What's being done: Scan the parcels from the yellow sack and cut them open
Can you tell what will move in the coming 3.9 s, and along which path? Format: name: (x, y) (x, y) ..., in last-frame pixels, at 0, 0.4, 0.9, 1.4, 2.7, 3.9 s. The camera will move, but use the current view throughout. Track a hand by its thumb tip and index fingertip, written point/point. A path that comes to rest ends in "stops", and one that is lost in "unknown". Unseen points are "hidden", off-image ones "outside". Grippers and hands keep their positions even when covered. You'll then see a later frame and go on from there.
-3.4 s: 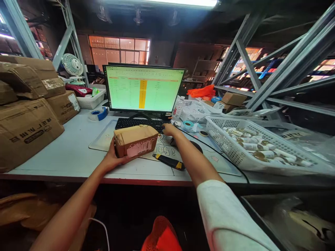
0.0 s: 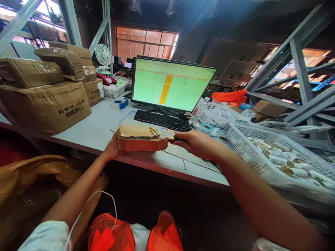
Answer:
small brown cardboard parcel: (141, 139) (142, 139) (133, 144) (135, 144) (132, 138) (133, 140)
black and yellow utility knife: (177, 139) (172, 123) (164, 143) (168, 148) (153, 148) (171, 141)
left hand: (130, 152)/(121, 128) (129, 155)/(119, 128) (145, 139)/(149, 128) (139, 136)/(139, 130) (133, 154)/(139, 142) (139, 133)/(136, 135)
right hand: (173, 142)/(173, 143) (164, 127)/(168, 130) (157, 147)/(164, 150) (155, 136)/(161, 142) (151, 149)/(152, 151) (171, 144)/(172, 143)

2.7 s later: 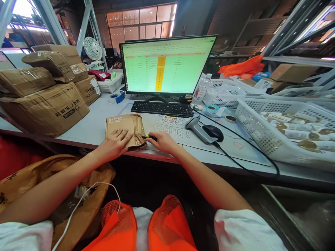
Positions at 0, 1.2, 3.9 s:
small brown cardboard parcel: (125, 130) (124, 132) (151, 146)
black and yellow utility knife: (152, 137) (171, 129) hidden
left hand: (128, 146)/(133, 134) (128, 125)/(127, 127) (120, 164)/(125, 156)
right hand: (146, 139)/(148, 141) (168, 132)/(171, 130) (191, 166)/(184, 122)

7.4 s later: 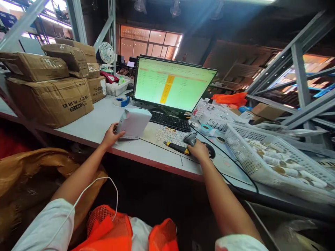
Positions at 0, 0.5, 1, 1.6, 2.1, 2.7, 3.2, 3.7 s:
white product box: (134, 123) (143, 125) (141, 125) (140, 127) stops
grey barcode scanner: (192, 141) (163, 145) (188, 137) (191, 142) stops
left hand: (125, 131)/(120, 124) (136, 129)/(131, 128) (135, 133)/(130, 130) stops
right hand: (189, 145)/(196, 141) (165, 152)/(168, 150) (185, 140)/(190, 139) (202, 145)/(203, 139) (205, 146)/(204, 141) stops

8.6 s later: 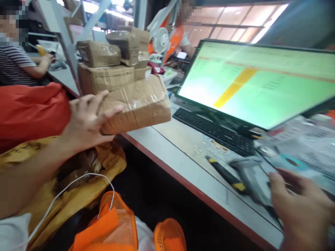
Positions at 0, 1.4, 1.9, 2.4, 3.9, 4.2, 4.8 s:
grey barcode scanner: (252, 178) (246, 176) (245, 171) (247, 168) (274, 159) (286, 166) hidden
cardboard parcel with beauty lettering: (135, 106) (170, 133) (170, 133) (170, 133) (168, 134) (171, 132) (172, 132)
left hand: (118, 135)/(118, 107) (160, 212)/(143, 186) (166, 207)/(155, 190) (170, 192)/(154, 185) (154, 114)/(152, 112) (153, 146)/(162, 128) (154, 147)/(170, 134)
right hand: (273, 175)/(280, 175) (253, 179)/(267, 172) (240, 172)/(254, 169) (237, 172)/(256, 173) (250, 163)/(256, 166) (261, 159)/(272, 157) (227, 142)/(232, 142)

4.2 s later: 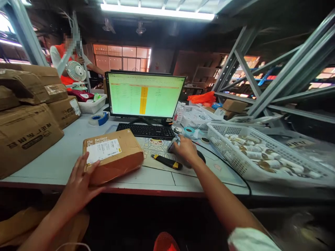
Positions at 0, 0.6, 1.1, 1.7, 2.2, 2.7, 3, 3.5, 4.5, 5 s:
black and yellow utility knife: (167, 161) (167, 161) (167, 161) (157, 154) (153, 147) (158, 154) (162, 164) (172, 172) (148, 152) (97, 126)
grey barcode scanner: (174, 146) hidden hidden (181, 161) (181, 161) (181, 161) (181, 161) (181, 161) (181, 161) hidden
cardboard parcel with beauty lettering: (113, 155) (114, 155) (115, 152) (112, 155) (112, 155) (114, 159) (114, 162) (105, 150) (104, 154) (107, 156)
left hand: (100, 182)/(97, 160) (103, 181)/(107, 163) (98, 174)/(105, 150) (99, 139)/(101, 129) (97, 135)/(102, 132) (98, 136)/(103, 135) (99, 138)/(104, 137) (90, 133)/(89, 133) (114, 153)/(101, 136) (108, 157)/(104, 147)
right hand: (174, 141)/(177, 136) (158, 137)/(160, 135) (162, 139)/(163, 135) (157, 159)/(154, 154) (137, 133)/(141, 139) (137, 142)/(142, 148) (139, 148)/(146, 155) (154, 151)/(156, 157) (133, 137)/(135, 144) (91, 132)/(94, 131)

